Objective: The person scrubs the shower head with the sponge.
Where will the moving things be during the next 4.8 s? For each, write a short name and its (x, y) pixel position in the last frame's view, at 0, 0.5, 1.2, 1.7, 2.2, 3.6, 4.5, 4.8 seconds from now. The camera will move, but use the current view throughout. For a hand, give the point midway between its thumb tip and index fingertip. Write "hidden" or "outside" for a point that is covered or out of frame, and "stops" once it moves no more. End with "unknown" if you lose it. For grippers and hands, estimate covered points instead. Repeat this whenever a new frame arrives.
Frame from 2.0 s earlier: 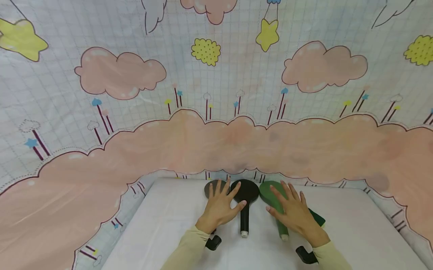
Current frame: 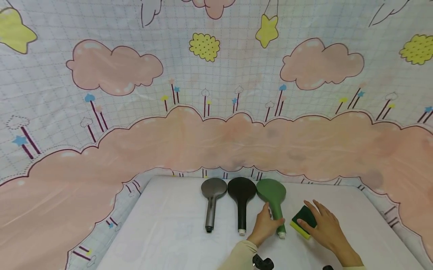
green shower head: (273, 200) (273, 200) (274, 202) (275, 200) (271, 191) (258, 184) (247, 179) (249, 179)
green and yellow sponge: (304, 221) (304, 221) (304, 221) (304, 221) (301, 218) (298, 205) (286, 191) (283, 186)
left hand: (272, 210) (274, 215) (276, 213) (276, 214) (270, 210) (252, 207) (239, 200) (239, 202)

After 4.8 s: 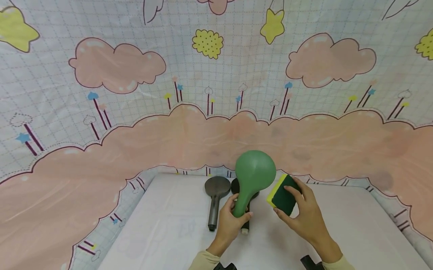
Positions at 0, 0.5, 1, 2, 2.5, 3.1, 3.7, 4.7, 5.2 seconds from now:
green shower head: (251, 180) (250, 180) (252, 182) (250, 188) (252, 189) (250, 188) (248, 192) stops
green and yellow sponge: (283, 194) (277, 194) (271, 197) (280, 189) (276, 195) (273, 195) (278, 190) (265, 197) (276, 188)
left hand: (242, 202) (241, 201) (241, 201) (237, 207) (239, 207) (237, 208) (234, 211) stops
right hand: (276, 198) (269, 199) (262, 201) (272, 193) (268, 200) (265, 202) (271, 195) (258, 203) (270, 193)

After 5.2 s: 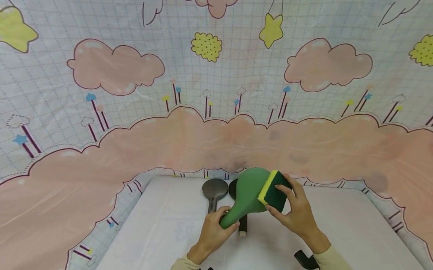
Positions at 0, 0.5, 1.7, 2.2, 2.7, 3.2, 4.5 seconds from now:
left hand: (232, 216) (236, 220) (232, 224) (231, 226) (233, 224) (235, 225) (238, 214)
right hand: (268, 196) (274, 192) (270, 192) (273, 189) (265, 194) (262, 199) (262, 198)

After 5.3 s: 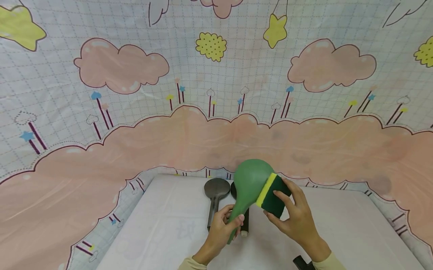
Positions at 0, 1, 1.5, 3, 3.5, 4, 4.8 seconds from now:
green shower head: (248, 191) (250, 191) (249, 190) (250, 192) (247, 194) (243, 200) (242, 201)
green and yellow sponge: (273, 195) (277, 192) (269, 196) (276, 194) (273, 204) (276, 202) (279, 200)
left hand: (239, 212) (238, 211) (241, 208) (235, 208) (231, 208) (226, 213) (224, 215)
right hand: (265, 202) (271, 199) (263, 203) (270, 202) (267, 212) (273, 210) (276, 203)

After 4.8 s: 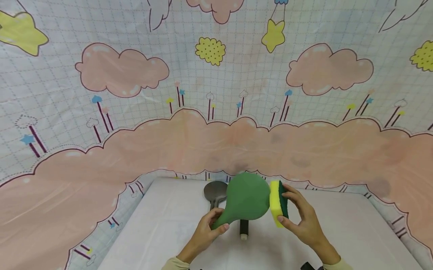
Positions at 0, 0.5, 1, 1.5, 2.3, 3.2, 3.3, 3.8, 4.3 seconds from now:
green shower head: (241, 204) (241, 206) (245, 208) (250, 209) (249, 211) (249, 211) (249, 211) (250, 210) (249, 207)
left hand: (223, 218) (224, 222) (228, 223) (234, 225) (232, 223) (233, 228) (234, 228) (236, 228) (237, 226)
right hand: (275, 206) (276, 203) (274, 200) (276, 197) (278, 197) (274, 202) (273, 202) (268, 206) (261, 211)

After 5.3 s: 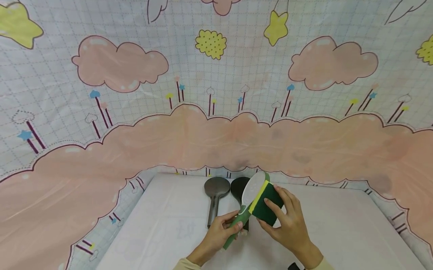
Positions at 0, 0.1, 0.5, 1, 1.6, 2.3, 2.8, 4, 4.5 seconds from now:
green shower head: (249, 201) (249, 200) (248, 195) (248, 192) (249, 190) (247, 186) (243, 185) (242, 186) (239, 185)
green and yellow sponge: (267, 202) (268, 202) (270, 195) (266, 197) (260, 203) (253, 215) (247, 222) stops
left hand: (237, 216) (236, 215) (235, 211) (236, 207) (236, 204) stops
right hand: (257, 209) (258, 208) (261, 201) (257, 203) (250, 211) (243, 223) (238, 233) stops

